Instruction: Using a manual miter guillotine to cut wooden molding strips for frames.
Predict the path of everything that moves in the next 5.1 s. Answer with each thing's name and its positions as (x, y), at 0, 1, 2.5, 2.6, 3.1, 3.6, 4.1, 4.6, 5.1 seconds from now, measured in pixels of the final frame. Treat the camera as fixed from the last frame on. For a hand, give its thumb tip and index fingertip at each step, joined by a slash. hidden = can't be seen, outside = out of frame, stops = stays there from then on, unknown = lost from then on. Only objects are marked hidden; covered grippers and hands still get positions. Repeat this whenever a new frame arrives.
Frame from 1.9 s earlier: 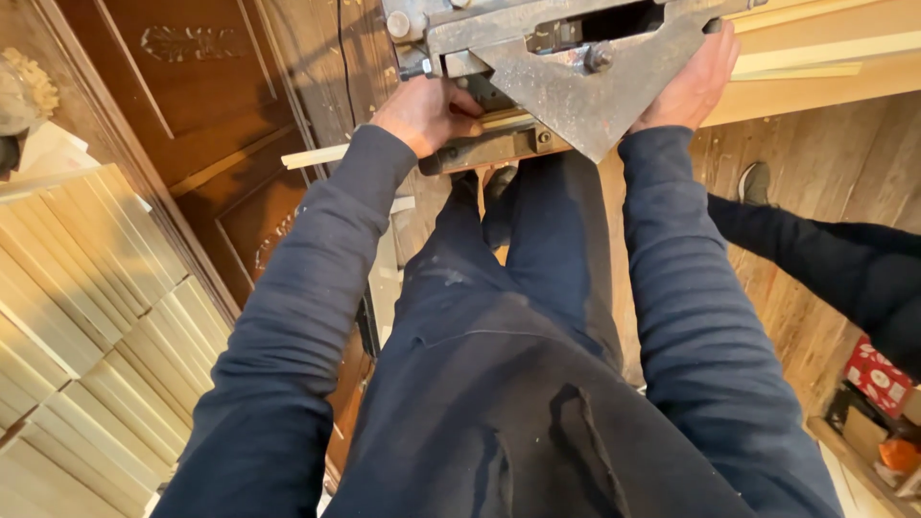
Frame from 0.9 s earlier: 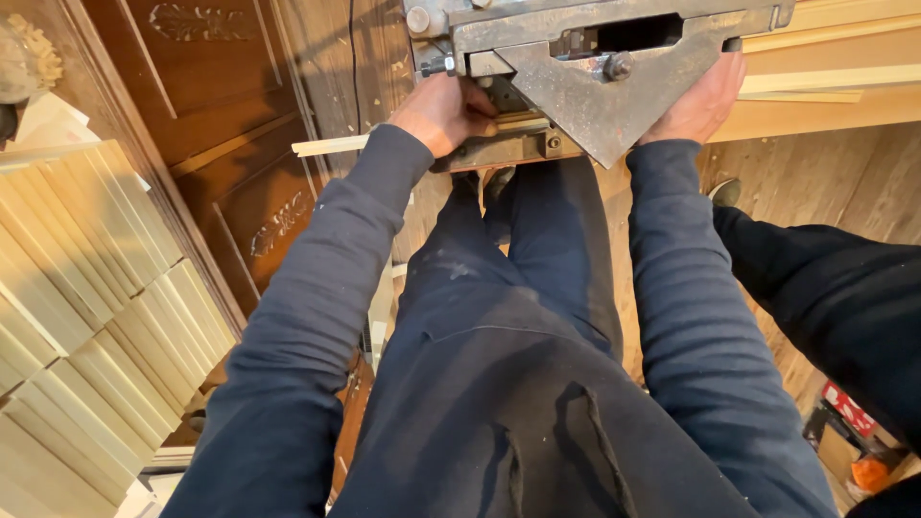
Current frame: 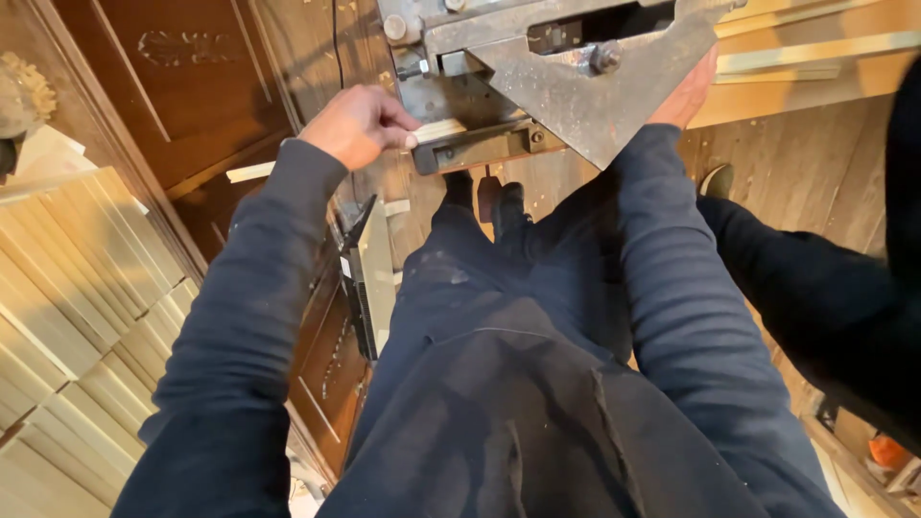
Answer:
pair of short wooden molding strips: (353, 151) (343, 159) (413, 279) (414, 282) (390, 313) (404, 315) (401, 314) (399, 288) (337, 208)
long wooden molding strip: (856, 48) outside outside stops
left hand: (414, 140)/(414, 129) (410, 151)/(403, 139) (423, 229)/(440, 198) (420, 227)/(437, 196) (406, 246)/(420, 234) (407, 258)/(422, 249) (402, 255)/(421, 252) (400, 247)/(424, 235) (356, 262)/(378, 231)
right hand: (656, 38)/(670, 26) (629, 53)/(650, 28) (441, 225)/(424, 203) (432, 228)/(420, 201) (381, 250)/(389, 235) (391, 253)/(395, 233) (387, 244)/(390, 233) (376, 225)/(386, 218) (266, 102)/(272, 95)

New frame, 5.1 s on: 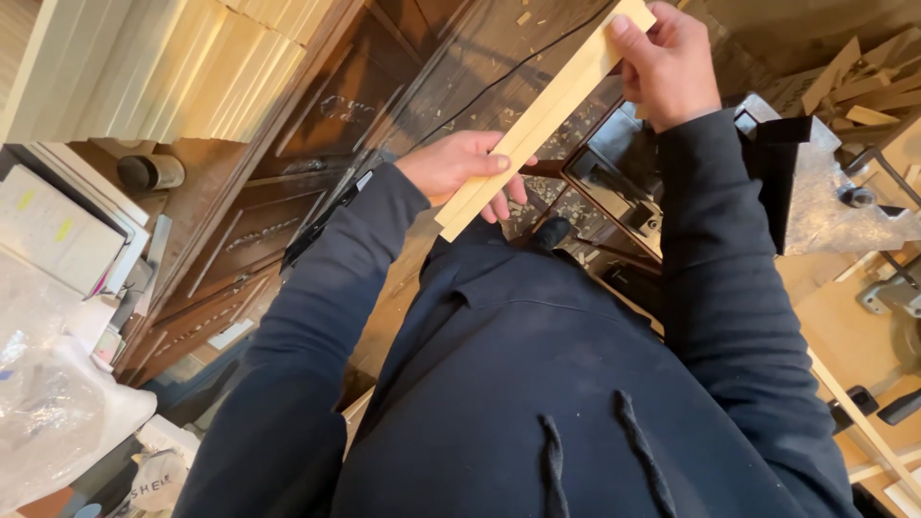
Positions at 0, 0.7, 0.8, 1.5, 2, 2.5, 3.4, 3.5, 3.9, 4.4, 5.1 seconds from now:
pair of short wooden molding strips: (544, 118) (505, 190) (511, 209) (582, 249) (604, 269) (627, 275) (732, 277) (731, 268) (719, 260) (714, 301) (716, 310)
long wooden molding strip: (832, 386) (832, 386) (832, 386) (837, 387) (866, 346) (852, 348) stops
small wooden offcut: hidden (593, 276) (617, 309) hidden hidden hidden (720, 367) (710, 356) (697, 323) (784, 343) (780, 343)
left hand: (508, 159)/(530, 163) (479, 194)/(471, 189) (482, 213)/(478, 206) (552, 248)/(550, 238) (569, 262)/(570, 251) (594, 266)/(593, 256) (702, 258)/(709, 253) (708, 252)/(710, 248) (702, 252)/(698, 235) (677, 298)/(666, 297) (673, 310)/(665, 317)
right hand: (617, 22)/(610, 25) (600, 230)/(588, 253) (614, 263)/(607, 285) (733, 303)/(747, 304) (813, 280)/(829, 277) (781, 269)/(816, 263) (750, 332)/(763, 308) (761, 328)/(760, 300) (768, 295)/(748, 285) (792, 314)/(804, 304) (798, 310)/(812, 304)

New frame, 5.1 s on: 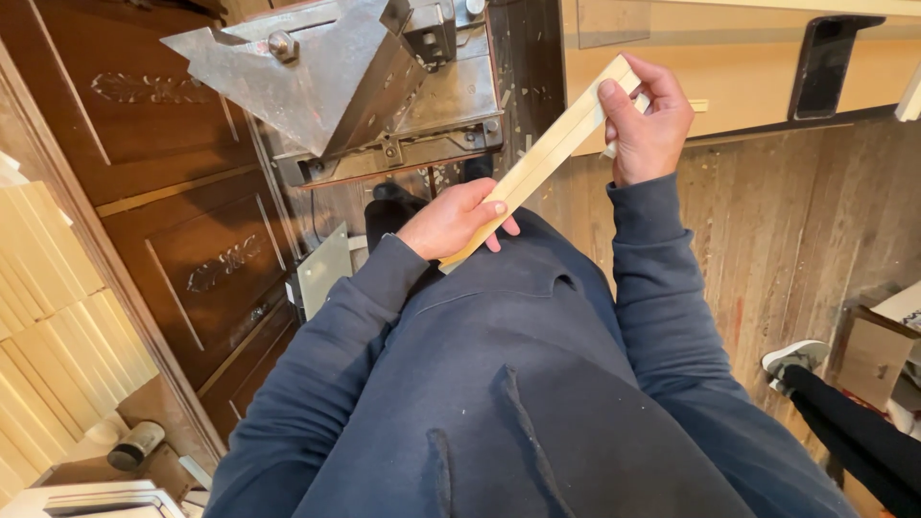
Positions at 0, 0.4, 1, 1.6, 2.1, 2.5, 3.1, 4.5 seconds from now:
pair of short wooden molding strips: (541, 161) (540, 163) (499, 215) (541, 128) (544, 92) (556, 93) (538, 104) (538, 98)
small wooden offcut: (627, 124) (627, 125) (593, 220) (617, 182) (618, 151) (631, 148) (625, 149) (519, 81)
left hand: (502, 203)/(513, 208) (504, 209)/(502, 217) (460, 242)/(444, 235) (497, 137)/(499, 125) (502, 124)/(501, 88) (504, 186)/(517, 149) (521, 138)/(501, 111) (529, 128)/(507, 98)
right hand: (605, 85)/(620, 58) (606, 87)/(620, 66) (574, 179)/(578, 167) (653, 103)/(627, 111) (662, 74)/(639, 65) (687, 70)/(660, 61) (654, 64)/(628, 80) (532, 72)/(534, 65)

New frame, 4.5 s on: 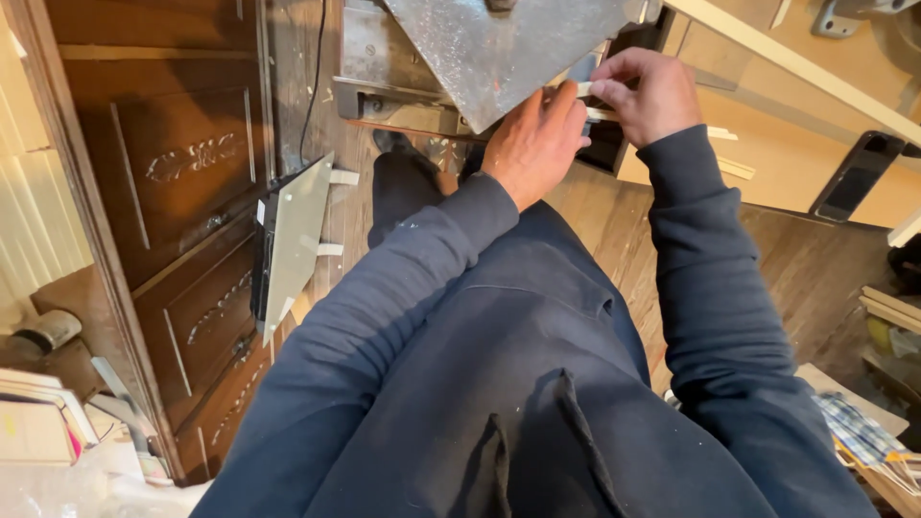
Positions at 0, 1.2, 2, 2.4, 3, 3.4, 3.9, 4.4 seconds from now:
pair of short wooden molding strips: (604, 114) (608, 118) (613, 122) (614, 123) (613, 119) (616, 118) (618, 119) (626, 124)
small wooden offcut: (586, 89) (616, 174) (607, 196) (608, 197) (609, 195) (612, 195) stops
left hand: (583, 141)/(574, 104) (593, 144)/(575, 103) (596, 151)/(571, 103) (598, 146)/(565, 111) (594, 146)/(559, 123) (592, 149)/(563, 110) (584, 147)/(557, 143) (572, 150)/(574, 121)
right hand: (601, 84)/(605, 78) (629, 161)/(610, 171) (660, 117)/(630, 120) (665, 117)/(635, 123) (665, 114)/(635, 119) (669, 115)/(639, 119) (669, 114)/(640, 115) (680, 120)/(648, 121)

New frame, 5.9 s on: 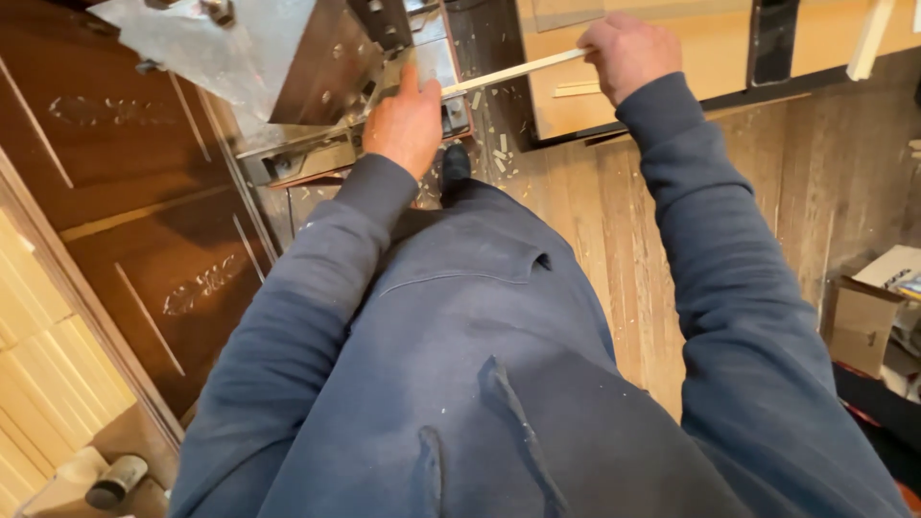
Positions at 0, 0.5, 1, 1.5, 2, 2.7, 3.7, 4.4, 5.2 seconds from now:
pair of short wooden molding strips: (486, 79) (486, 83) (481, 78) (450, 85) (483, 91) (473, 78) (463, 69) (478, 65) (467, 70)
left hand: (428, 106)/(425, 99) (433, 108)/(426, 103) (432, 107)/(422, 97) (432, 94)/(417, 76) (467, 105)/(466, 88) (448, 86)/(446, 75) (446, 95)/(445, 89) (442, 102)/(436, 92) (453, 96)/(452, 85)
right hand: (593, 48)/(588, 49) (599, 53)/(599, 53) (618, 129)/(624, 155) (523, 51)/(546, 50) (494, 84)/(506, 81) (491, 71)/(504, 76) (476, 59)/(497, 66) (476, 56)/(486, 60) (483, 62)/(508, 67)

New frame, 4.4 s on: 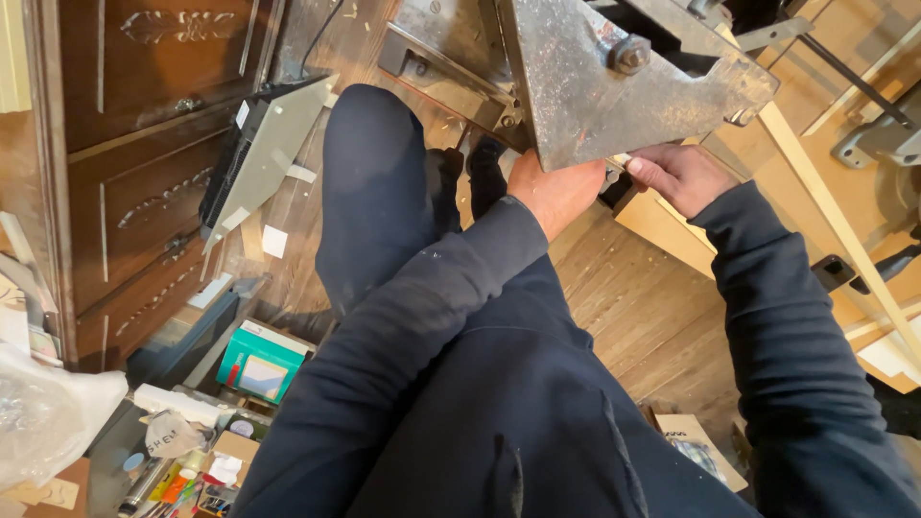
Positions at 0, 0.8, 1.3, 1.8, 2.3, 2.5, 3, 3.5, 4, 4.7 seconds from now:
left hand: (556, 149)/(558, 135) (581, 169)/(587, 157) (586, 164)/(585, 154) (588, 161)/(584, 146) (583, 159)/(578, 151) (585, 156)/(580, 149) (589, 154)/(583, 143) (583, 154)/(575, 146) (586, 153)/(583, 147) (586, 156)/(585, 147)
right hand: (631, 164)/(626, 162) (630, 171)/(635, 184) (633, 169)/(638, 184) (631, 170)/(632, 182) (629, 169)/(632, 183) (631, 165)/(631, 178) (630, 171)/(630, 175) (626, 164)/(623, 172) (630, 166)/(627, 172) (631, 167)/(637, 179)

